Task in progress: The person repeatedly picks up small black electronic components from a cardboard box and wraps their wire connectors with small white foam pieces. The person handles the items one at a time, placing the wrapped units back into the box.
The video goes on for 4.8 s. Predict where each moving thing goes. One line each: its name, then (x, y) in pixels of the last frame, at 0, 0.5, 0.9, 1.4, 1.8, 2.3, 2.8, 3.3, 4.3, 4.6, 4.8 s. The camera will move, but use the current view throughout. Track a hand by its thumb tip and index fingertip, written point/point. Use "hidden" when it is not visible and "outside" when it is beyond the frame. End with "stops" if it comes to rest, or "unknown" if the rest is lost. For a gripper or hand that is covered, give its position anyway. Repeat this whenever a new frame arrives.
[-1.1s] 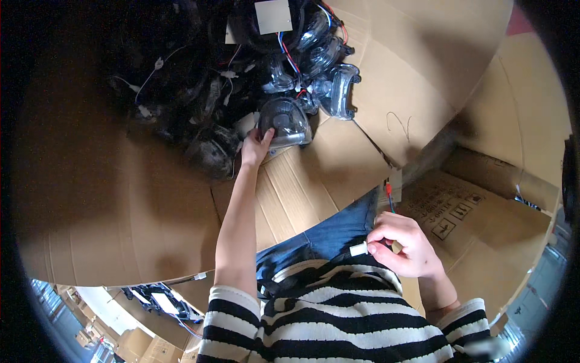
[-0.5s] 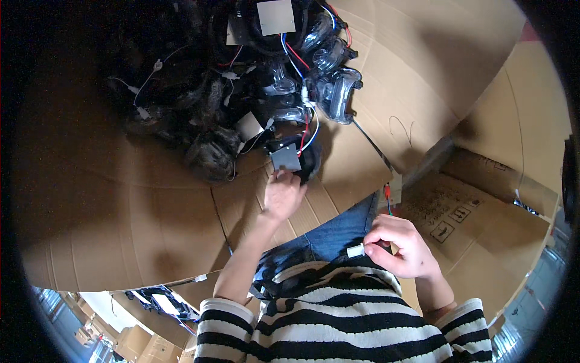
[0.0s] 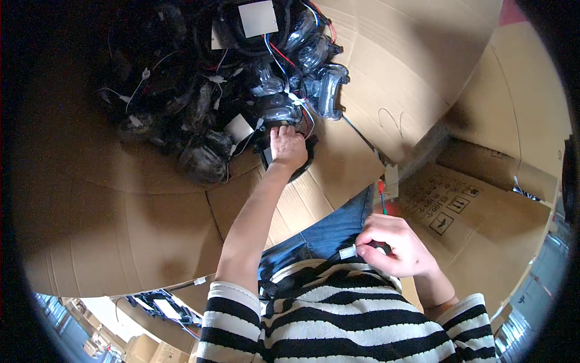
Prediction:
black lamp unit with wires: (290, 156) (306, 163) (276, 206) (292, 200) (276, 205) (284, 196) (288, 202) (284, 203) (254, 262) (142, 333) (113, 303)
white test plug with cable: (348, 252) (334, 257) (332, 244) (333, 235) (343, 235) (336, 267) (335, 272) (334, 267) (346, 276) (329, 266) (327, 262)
left hand: (303, 146)/(294, 140) (300, 178)/(306, 166) (297, 238)/(308, 223) (307, 244)/(316, 223) (271, 249)/(285, 209) (283, 259)/(297, 220) (298, 292)/(317, 290) (297, 292)/(311, 292) outside/(240, 350) unknown
right hand: (361, 252)/(363, 249) (347, 256)/(352, 252) (348, 242)/(348, 240) (347, 234)/(349, 231) (358, 235)/(362, 233) (351, 264)/(356, 259) (352, 262)/(351, 260) (348, 264)/(351, 260) (354, 277)/(356, 272) (343, 270)/(345, 264) (342, 266)/(344, 261)

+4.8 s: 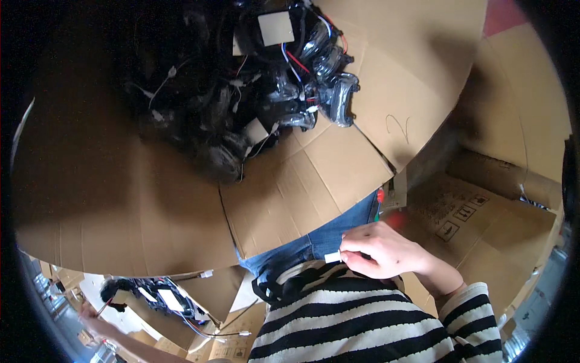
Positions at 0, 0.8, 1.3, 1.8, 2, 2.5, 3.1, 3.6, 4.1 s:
black lamp unit with wires: (275, 30) (270, 28) (308, 182) (291, 198) (282, 204) (298, 206) (295, 211) (288, 195) (265, 199)
white test plug with cable: (333, 257) (361, 254) (344, 260) (325, 262) (333, 254) (329, 272) (357, 255) (340, 261) (336, 242)
left hand: (83, 316)/(86, 309) (282, 56)/(278, 56) (282, 146)/(298, 155) (307, 232)/(303, 197) (304, 245)/(318, 225) (300, 293)/(283, 284) (288, 273)/(300, 265) (293, 239)/(297, 232) (283, 251)/(286, 240)
right hand: (347, 261)/(349, 257) (374, 257)/(373, 256) (357, 262)/(359, 258) (340, 266)/(343, 260) (348, 259)/(350, 254) (344, 271)/(352, 264) (371, 252)/(373, 252) (357, 257)/(361, 260) (353, 245)/(359, 244)

